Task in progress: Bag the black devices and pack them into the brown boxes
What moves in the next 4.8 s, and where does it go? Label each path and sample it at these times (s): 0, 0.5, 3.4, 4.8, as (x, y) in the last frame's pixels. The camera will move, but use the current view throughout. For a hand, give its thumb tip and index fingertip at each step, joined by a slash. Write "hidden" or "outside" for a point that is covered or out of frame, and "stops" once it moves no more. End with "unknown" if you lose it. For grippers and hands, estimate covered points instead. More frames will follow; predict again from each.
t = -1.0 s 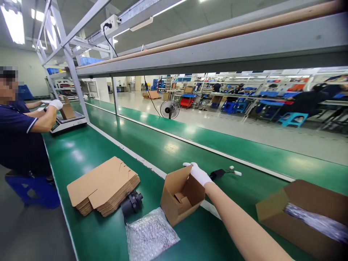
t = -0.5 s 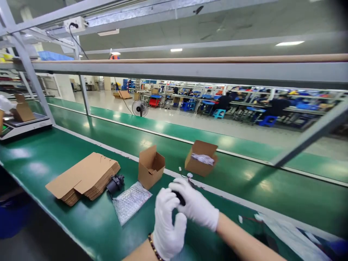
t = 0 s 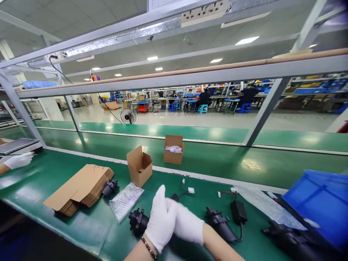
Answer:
black device with cabled adapter: (163, 212) (168, 199) (178, 211) (170, 193)
bubble wrap bag: (266, 204) (266, 204) hidden (173, 184)
left hand: (172, 204)/(162, 187) (169, 199)/(167, 202) (183, 221)/(166, 187) (166, 199)/(161, 200)
right hand: (168, 214)/(156, 202) (183, 187)/(175, 187) unknown

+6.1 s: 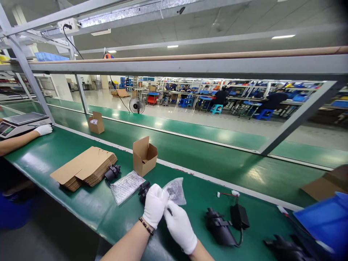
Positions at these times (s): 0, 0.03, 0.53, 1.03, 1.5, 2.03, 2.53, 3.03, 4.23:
brown cardboard box: (145, 157) (145, 157) (145, 157) (145, 157) (145, 157) (145, 157) (145, 157) (145, 157) (172, 188)
black device with cabled adapter: (171, 194) (170, 193) (166, 198) (160, 201) (158, 194) (163, 202) (166, 202) (166, 205) (169, 196)
bubble wrap bag: (174, 191) (173, 189) (169, 192) (185, 199) (179, 209) (170, 218) (173, 219) (171, 219) (168, 190)
left hand: (170, 189)/(161, 195) (171, 190)/(162, 195) (170, 188)/(171, 193) (159, 194)/(146, 177) (154, 188)/(151, 180) (153, 184)/(159, 192) (161, 188)/(164, 185) (158, 185)/(163, 192) (163, 202)/(161, 203)
right hand: (165, 204)/(164, 212) (166, 203)/(165, 212) (178, 189)/(168, 191) (183, 190)/(180, 185) (178, 194)/(170, 195) (162, 212)/(169, 191) (166, 210)/(174, 191) (163, 217)/(170, 194) (175, 205)/(162, 194)

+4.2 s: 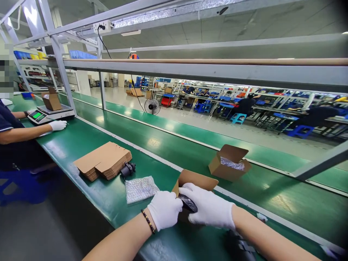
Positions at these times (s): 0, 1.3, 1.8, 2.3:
brown cardboard box: (191, 196) (205, 181) (211, 173) (217, 164)
bubble wrap bag: (188, 197) (198, 177) (207, 169) (217, 161)
left hand: (181, 209)/(178, 209) (193, 205)/(199, 202) (178, 198)/(176, 190) (90, 174)/(87, 155)
right hand: (195, 214)/(180, 200) (206, 190)/(197, 178) unknown

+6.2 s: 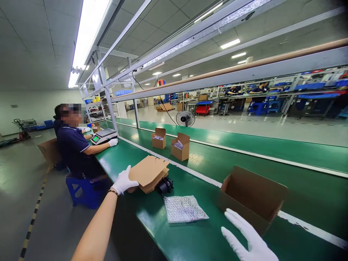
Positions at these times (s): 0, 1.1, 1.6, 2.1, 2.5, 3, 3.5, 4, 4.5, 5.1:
brown cardboard box: (147, 171) outside outside outside outside outside (235, 216) (245, 212) stops
left hand: (137, 182)/(129, 165) outside outside outside outside unknown
right hand: (223, 226)/(225, 212) outside unknown

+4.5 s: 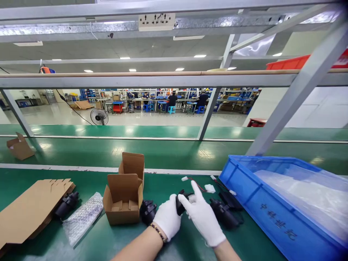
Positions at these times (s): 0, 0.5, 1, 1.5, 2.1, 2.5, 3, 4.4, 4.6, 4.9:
black device with cabled adapter: (181, 204) (167, 199) (166, 200) (166, 203) (170, 209) (175, 213) (171, 205) (169, 208) (169, 204) (166, 207)
bubble wrap bag: hidden hidden hidden (264, 174) (187, 191) (200, 188) hidden (177, 201) (171, 197) (166, 202)
left hand: (183, 216)/(179, 201) (168, 204)/(170, 198) (169, 201)/(168, 197) (168, 206)/(171, 203) (171, 215)/(172, 207) (175, 223)/(175, 211) (173, 213)/(168, 192) (169, 206)/(166, 206) (165, 207)/(163, 209) (165, 209)/(160, 208)
right hand: (188, 195)/(195, 182) (179, 195)/(173, 184) (223, 195)/(226, 178) (267, 182)/(257, 184) (209, 188)/(187, 185) (212, 175)/(211, 168) unknown

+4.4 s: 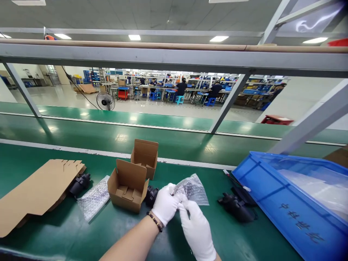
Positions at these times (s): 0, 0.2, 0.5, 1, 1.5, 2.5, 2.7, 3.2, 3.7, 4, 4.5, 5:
brown cardboard box: (128, 186) (128, 186) (128, 186) (128, 186) (128, 186) (128, 186) (128, 186) (128, 186) (128, 186) (128, 186) (128, 186) (130, 200)
black device with cabled adapter: (182, 196) (182, 192) (178, 195) (179, 195) (180, 198) (164, 200) (166, 197) (173, 198) (188, 215) (174, 222) (139, 229) (116, 185)
bubble wrap bag: (191, 191) (185, 186) (179, 190) (185, 189) (183, 194) (193, 231) (188, 230) (182, 246) (203, 222) (191, 233) (156, 235) (134, 192)
left hand: (182, 195)/(180, 194) (177, 194)/(176, 196) (177, 196)/(173, 196) (175, 197)/(173, 195) (175, 192)/(173, 194) (172, 203)/(157, 188) (174, 202)/(163, 194) (178, 209)/(168, 187) (175, 201)/(179, 193) (164, 215)/(171, 206) (115, 223)/(130, 192) (113, 181)/(114, 170)
right hand: (182, 202)/(181, 206) (180, 200)/(180, 206) (183, 195)/(183, 201) (183, 194)/(182, 198) (183, 208)/(178, 209) (190, 241)/(189, 214) (188, 243)/(188, 216) (179, 254)/(177, 229) (205, 216)/(206, 198) (176, 236)/(179, 201) (145, 233)/(147, 209) (119, 183)/(125, 177)

